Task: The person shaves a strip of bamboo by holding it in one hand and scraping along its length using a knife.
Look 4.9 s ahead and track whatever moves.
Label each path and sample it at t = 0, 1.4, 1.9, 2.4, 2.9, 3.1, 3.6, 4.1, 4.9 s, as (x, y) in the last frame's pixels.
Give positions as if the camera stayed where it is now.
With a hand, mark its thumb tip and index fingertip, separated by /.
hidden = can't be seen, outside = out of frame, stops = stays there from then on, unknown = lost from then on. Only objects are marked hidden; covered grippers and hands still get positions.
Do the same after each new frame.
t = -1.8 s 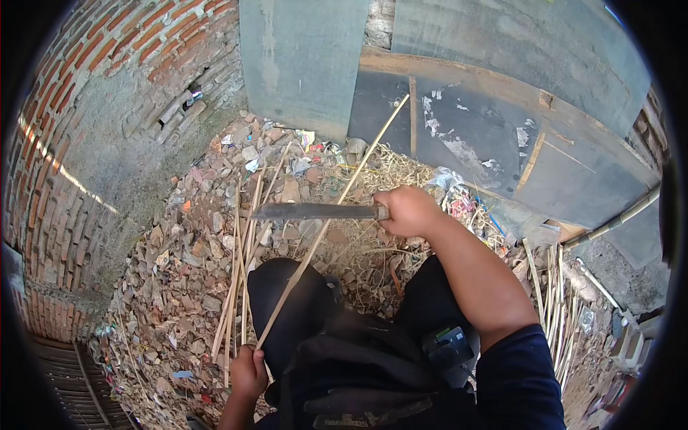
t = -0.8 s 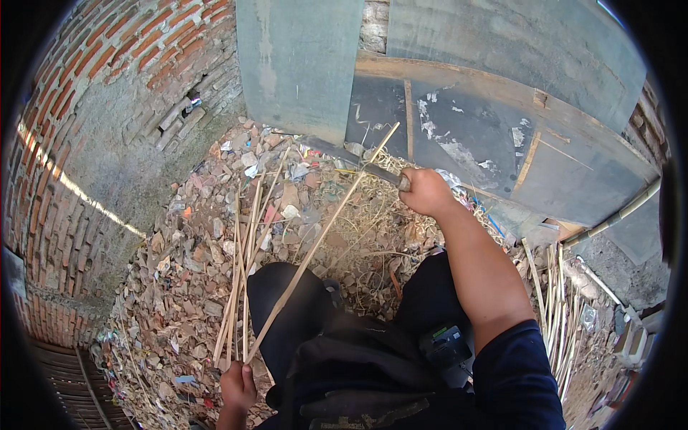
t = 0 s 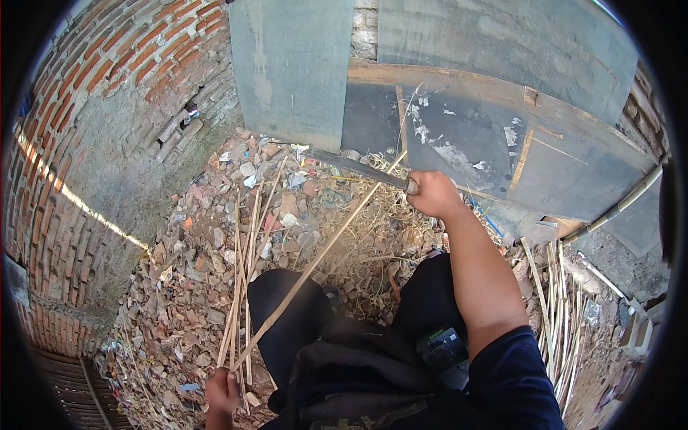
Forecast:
long bamboo strip: (317, 261) (302, 243) (312, 249) (316, 251) (316, 247) (316, 248) (314, 251) (312, 250) (302, 260)
large steel knife: (363, 170) (317, 227) (320, 205) (300, 244) (321, 195) (313, 214) (304, 238) (306, 235) (302, 250)
left hand: (231, 373)/(230, 381) (254, 353)/(261, 358) (260, 348)/(258, 349) (262, 349)/(257, 349) (262, 347)/(259, 347) (261, 348)/(257, 349) (260, 349)/(257, 352) (261, 344)/(258, 350) (260, 349)/(257, 355)
right hand: (413, 197)/(414, 186) (379, 236)/(380, 222) (376, 231)/(372, 218) (361, 249)/(360, 237) (374, 224)/(374, 213) (374, 230)/(373, 219) (369, 237)/(365, 227) (370, 245)/(366, 234) (366, 245)/(363, 233)

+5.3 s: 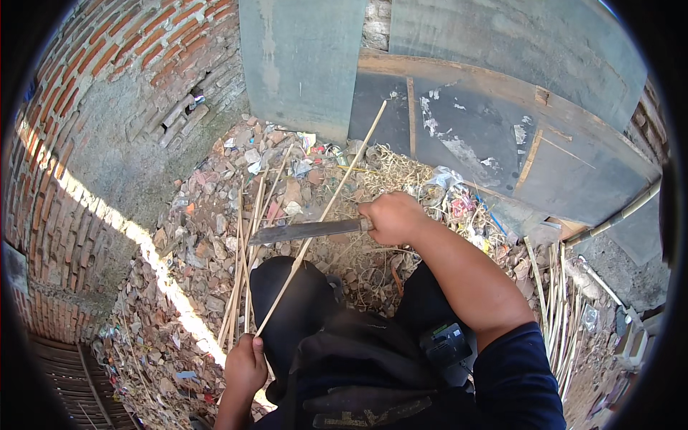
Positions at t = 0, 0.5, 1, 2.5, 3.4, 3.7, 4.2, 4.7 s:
long bamboo strip: (307, 243) (309, 243) (303, 240) (327, 239) (323, 240) (325, 239) stops
large steel knife: (314, 229) (313, 228) (314, 223) (349, 167) (322, 207) (305, 257) (309, 256) (311, 258)
left hand: (258, 340)/(255, 346) (261, 342)/(256, 343) (260, 342)/(256, 344) (262, 347)/(260, 356) (270, 346)/(266, 354) stops
right hand: (375, 229)/(371, 216) (377, 230)/(371, 217) (377, 228)/(374, 215) (395, 198)/(394, 185) (383, 220)/(380, 206) (370, 243)/(362, 231) (375, 234)/(370, 225) (375, 236)/(368, 226)

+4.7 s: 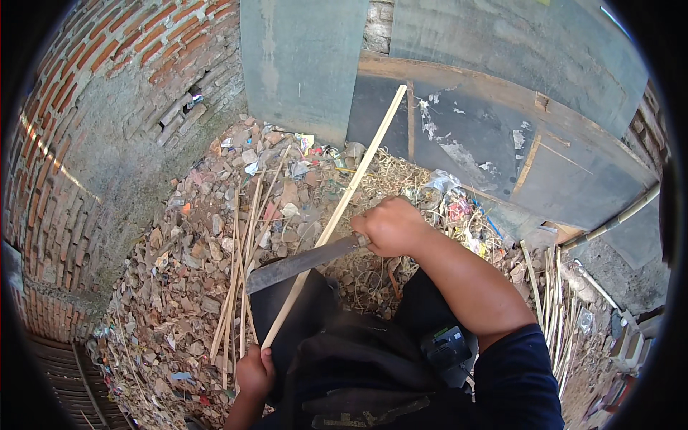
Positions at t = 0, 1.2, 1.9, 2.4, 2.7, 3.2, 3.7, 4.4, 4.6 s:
large steel knife: (312, 259) (321, 209) (339, 178) (350, 160) (336, 184) (358, 161) (378, 144) (380, 144) (339, 186)
right hand: (376, 238)/(369, 228) (383, 220)/(382, 212) (391, 208)/(389, 197) (394, 204)/(393, 194) (393, 210)/(392, 197) (397, 200)/(396, 189) (408, 187)/(411, 180) (409, 193)/(410, 183) (397, 207)/(397, 193)

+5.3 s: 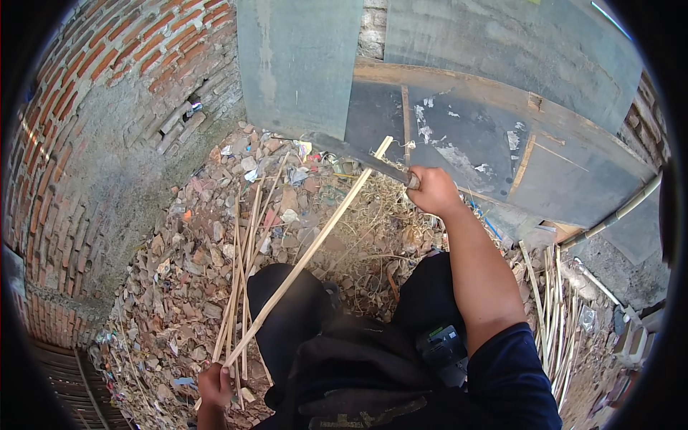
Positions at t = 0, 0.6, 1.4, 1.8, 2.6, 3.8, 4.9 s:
long bamboo strip: (305, 258) (312, 245) (308, 250) (313, 248) (312, 255) (319, 258) (321, 254)
large steel knife: (368, 159) (381, 133) (308, 238) (328, 193) (318, 218) (311, 250) (327, 222)
left hand: (225, 368)/(224, 378) (250, 355)/(243, 356) (262, 354)/(255, 352) stops
right hand: (410, 193)/(410, 179) (413, 183)/(414, 170) (371, 239)/(367, 228) (379, 220)/(378, 210) (374, 235)/(370, 225) (378, 244)/(373, 235) (385, 239)/(382, 230)

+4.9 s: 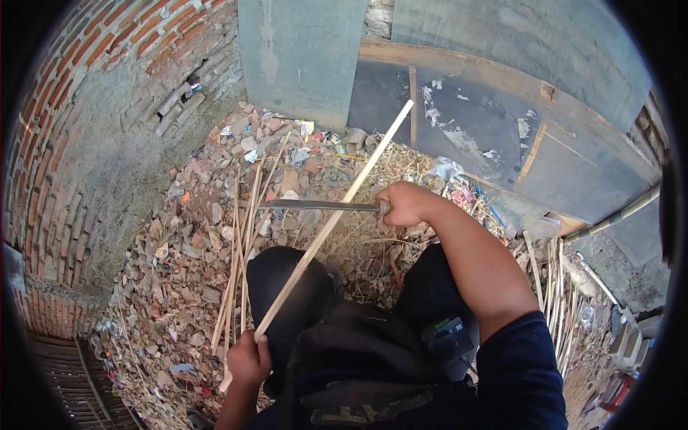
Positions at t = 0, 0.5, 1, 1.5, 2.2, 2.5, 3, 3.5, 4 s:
long bamboo strip: (320, 239) (314, 230) (314, 232) (314, 231) (314, 225) (313, 229) (309, 232) (308, 228) (314, 230)
large steel knife: (327, 205) (314, 202) (321, 191) (330, 176) (309, 209) (341, 157) (309, 220) (311, 194) (350, 148)
right hand: (387, 223)/(384, 214) (376, 218)/(373, 206) (380, 212)/(376, 202) (386, 201)/(383, 191) (377, 211)/(375, 199) (382, 195)/(381, 186) (371, 229)/(367, 221) (371, 215)/(367, 205) (384, 191)/(384, 181)

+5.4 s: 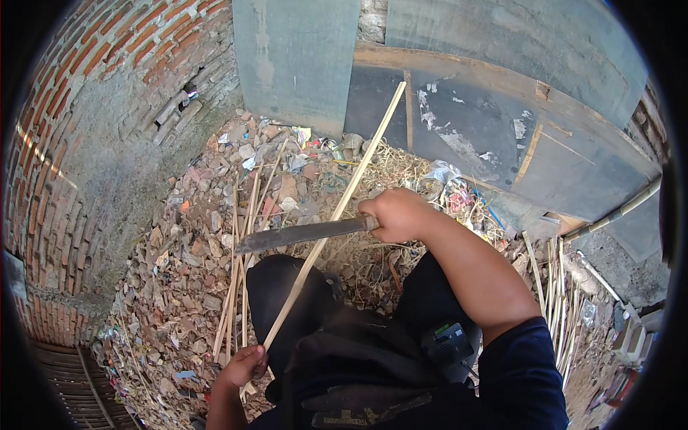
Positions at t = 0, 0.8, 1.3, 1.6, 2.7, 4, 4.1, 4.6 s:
large steel knife: (310, 232) (363, 142) (366, 144) (371, 130) (329, 178) (307, 230) (305, 236) (322, 205)
left hand: (260, 345)/(262, 363) (266, 346)/(270, 362) (266, 346)/(267, 363) (262, 350)/(259, 358) (262, 341)/(262, 350) stops
right hand: (380, 226)/(375, 212) (396, 195)/(395, 186) (400, 191)/(400, 179) (404, 180)/(409, 168) (379, 214)/(379, 204) (373, 234)/(368, 222) (372, 233)/(367, 221) (382, 215)/(383, 207)

